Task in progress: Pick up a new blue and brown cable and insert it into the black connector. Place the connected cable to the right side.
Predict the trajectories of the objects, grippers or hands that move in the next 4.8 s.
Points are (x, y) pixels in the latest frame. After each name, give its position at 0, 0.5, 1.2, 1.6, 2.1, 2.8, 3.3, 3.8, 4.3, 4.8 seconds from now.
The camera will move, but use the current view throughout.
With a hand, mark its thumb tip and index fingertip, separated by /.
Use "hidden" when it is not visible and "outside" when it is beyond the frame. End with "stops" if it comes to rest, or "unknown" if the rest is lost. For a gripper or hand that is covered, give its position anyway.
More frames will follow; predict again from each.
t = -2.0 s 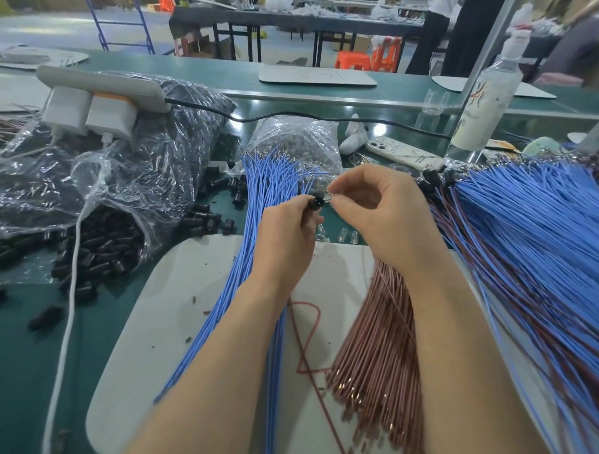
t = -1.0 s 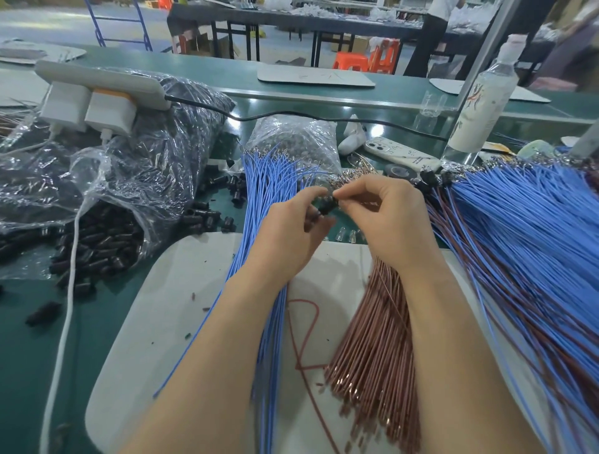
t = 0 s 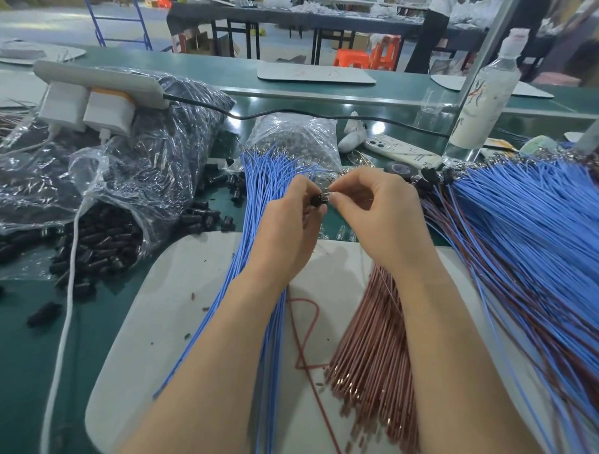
black connector with blue and brown wires: (316, 200) (323, 197) (316, 201) (314, 203) (319, 205) (325, 207) (325, 209) (397, 91) (473, 270) hidden
left hand: (321, 205)/(321, 201) (321, 208)/(323, 196) (304, 210)/(316, 219) (309, 206)/(314, 214) (307, 200)/(312, 207) (316, 212)/(330, 206) (318, 212)/(328, 206) outside (478, 237)/(467, 250) (287, 131)/(297, 136)
right hand: (332, 194)/(326, 190) (320, 203)/(319, 189) (312, 206)/(311, 195) (329, 198)/(329, 191) (333, 200)/(328, 198) (332, 204)/(329, 197) (331, 202)/(332, 204) (427, 142)/(375, 160) (498, 266)/(496, 262) (308, 186)/(309, 193)

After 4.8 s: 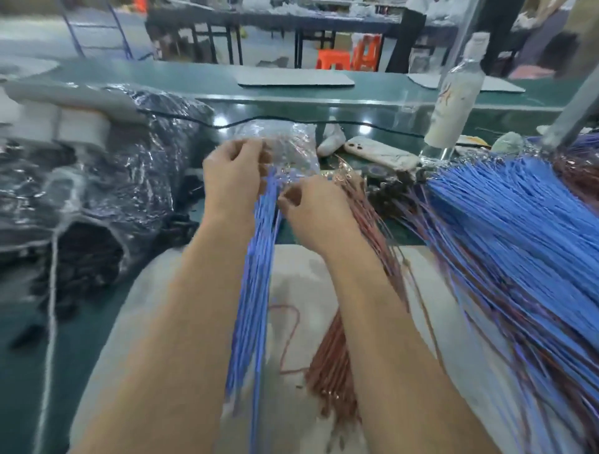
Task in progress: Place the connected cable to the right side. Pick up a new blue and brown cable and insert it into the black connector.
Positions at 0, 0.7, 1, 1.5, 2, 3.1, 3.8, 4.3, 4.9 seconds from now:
black connector: hidden hidden hidden (278, 202) (256, 198) hidden (276, 211) (282, 213) (296, 213)
blue cable: hidden hidden hidden hidden hidden (409, 187) (375, 180) (390, 164) (375, 175)
left hand: (259, 143)/(267, 148) (159, 150)/(161, 144) (171, 149)/(171, 139) (273, 188)/(269, 192) (245, 187)/(245, 189) (269, 197)/(269, 201) (281, 214)/(284, 205) (283, 215)/(287, 207) (294, 214)/(300, 204)
right hand: (283, 195)/(285, 202) (189, 187)/(189, 193) (197, 172)/(199, 161) (289, 204)/(279, 200) (259, 245)/(278, 242) (391, 149)/(386, 144) (391, 169)/(381, 165) (386, 161)/(371, 163) (383, 167)/(367, 167)

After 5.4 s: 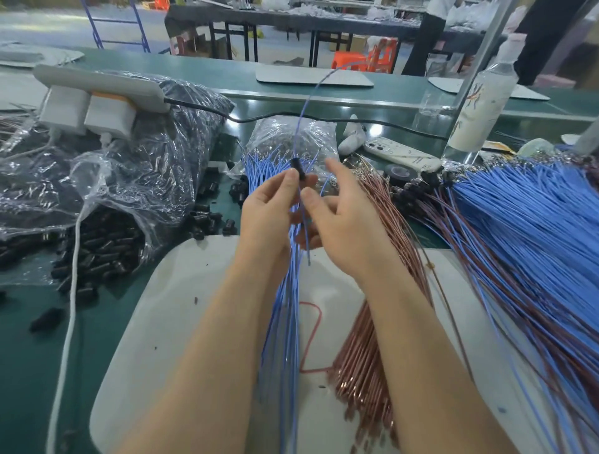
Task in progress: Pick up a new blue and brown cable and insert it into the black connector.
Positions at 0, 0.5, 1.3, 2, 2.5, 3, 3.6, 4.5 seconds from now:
black connector: (298, 168) (295, 181) (318, 192) (311, 188) (289, 186) (301, 185) (362, 219) (303, 179)
blue cable: (298, 136) (307, 308) (314, 313) (321, 315) (307, 315) (313, 313) (337, 330) (280, 318)
brown cable: hidden hidden hidden hidden hidden hidden (378, 189) (340, 242)
left hand: (297, 173)/(310, 177) (294, 189)/(310, 190) (323, 198)/(319, 195) (318, 195)/(313, 193) (296, 190)/(294, 193) (305, 189)/(305, 191) (362, 229)/(360, 227) (308, 187)/(307, 184)
right hand: (301, 185)/(316, 149) (247, 224)/(253, 238) (312, 209)/(310, 218) (307, 217)/(309, 221) (319, 207)/(320, 221) (368, 215)/(369, 218) (385, 167)/(388, 156) (329, 219)/(321, 226)

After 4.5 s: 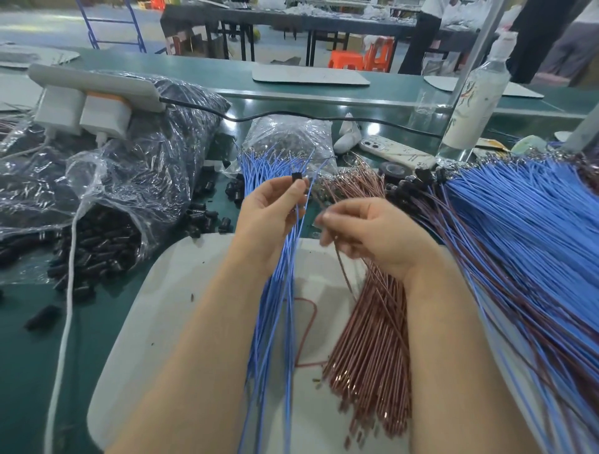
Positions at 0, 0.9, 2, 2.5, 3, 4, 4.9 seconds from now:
black connector: (298, 177) (315, 196) hidden hidden (304, 181) (298, 180) (294, 189)
blue cable: (276, 314) (273, 320) hidden hidden (303, 309) (290, 315) (293, 311)
brown cable: (334, 239) (413, 145) hidden (293, 305) (289, 309) (284, 320) (295, 343)
left hand: (303, 184)/(301, 182) (318, 201)/(323, 193) unknown
right hand: (323, 216)/(316, 223) (404, 145)/(394, 149) (262, 235)/(248, 222) (303, 195)/(306, 202) (308, 215)/(302, 224) (290, 236)/(289, 248) (306, 195)/(309, 191)

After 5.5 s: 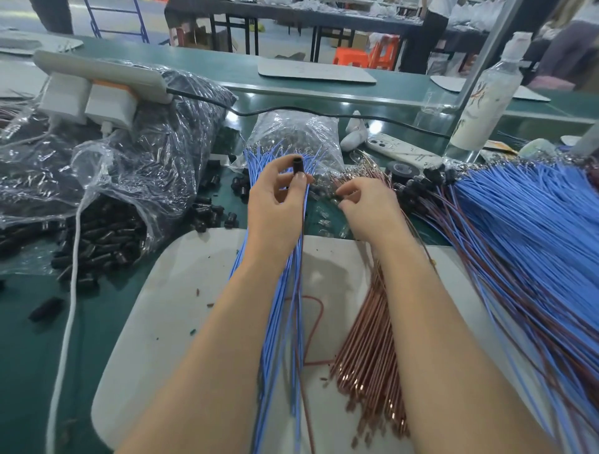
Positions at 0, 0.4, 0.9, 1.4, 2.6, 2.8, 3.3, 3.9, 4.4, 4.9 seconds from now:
black connector: (299, 166) (316, 190) (326, 193) (315, 202) (320, 196) (319, 190) (319, 187) (323, 195) (313, 189) (314, 190)
blue cable: (299, 304) (299, 314) stops
small clear bulb: hidden (328, 214) (332, 205) (336, 194) (333, 189) (336, 182) (334, 182) (336, 189) (345, 178) (329, 185)
left hand: (299, 173)/(304, 157) (313, 195)/(330, 182) (323, 204)/(321, 194) (313, 208)/(322, 214) (317, 199)/(320, 207) (314, 193)/(322, 202) (314, 191)/(322, 191) (317, 192)/(318, 199) (313, 192)/(314, 189) (316, 193)/(317, 190)
right hand: (345, 198)/(333, 193) (331, 209)/(335, 210) (322, 193)/(326, 192) (343, 187)/(329, 178) (338, 188)/(332, 179) (343, 178)/(337, 168) (340, 179)/(338, 175) (338, 186)/(335, 184) (354, 176)/(348, 173) (335, 185)/(331, 179)

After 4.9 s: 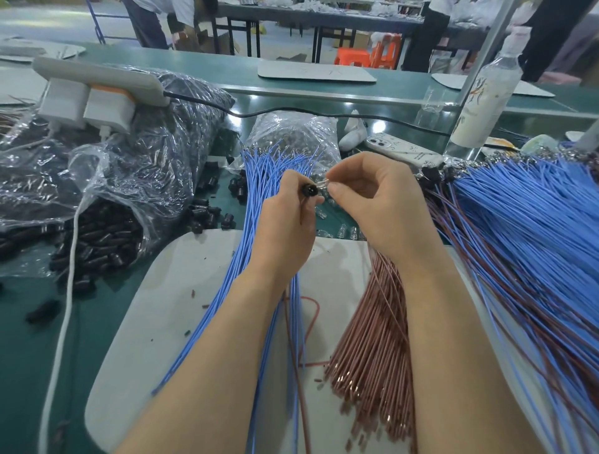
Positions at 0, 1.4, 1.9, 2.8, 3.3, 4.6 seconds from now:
black connector: (310, 190) (327, 206) (320, 210) (315, 198) (320, 193) (315, 204)
brown cable: (291, 342) (293, 349) (296, 354) (286, 346) stops
small clear bulb: (323, 184) (337, 197) (332, 196) (323, 193) hidden hidden
left hand: (312, 193)/(313, 190) (327, 211)/(337, 202) (322, 213)/(328, 207) (312, 203)/(319, 194) (314, 201)/(325, 190) (315, 209)/(316, 203)
right hand: (330, 184)/(325, 179) (339, 199)/(338, 195) (330, 204)/(326, 198) (331, 192)/(323, 186) (319, 197)/(320, 190) (328, 225)/(321, 223)

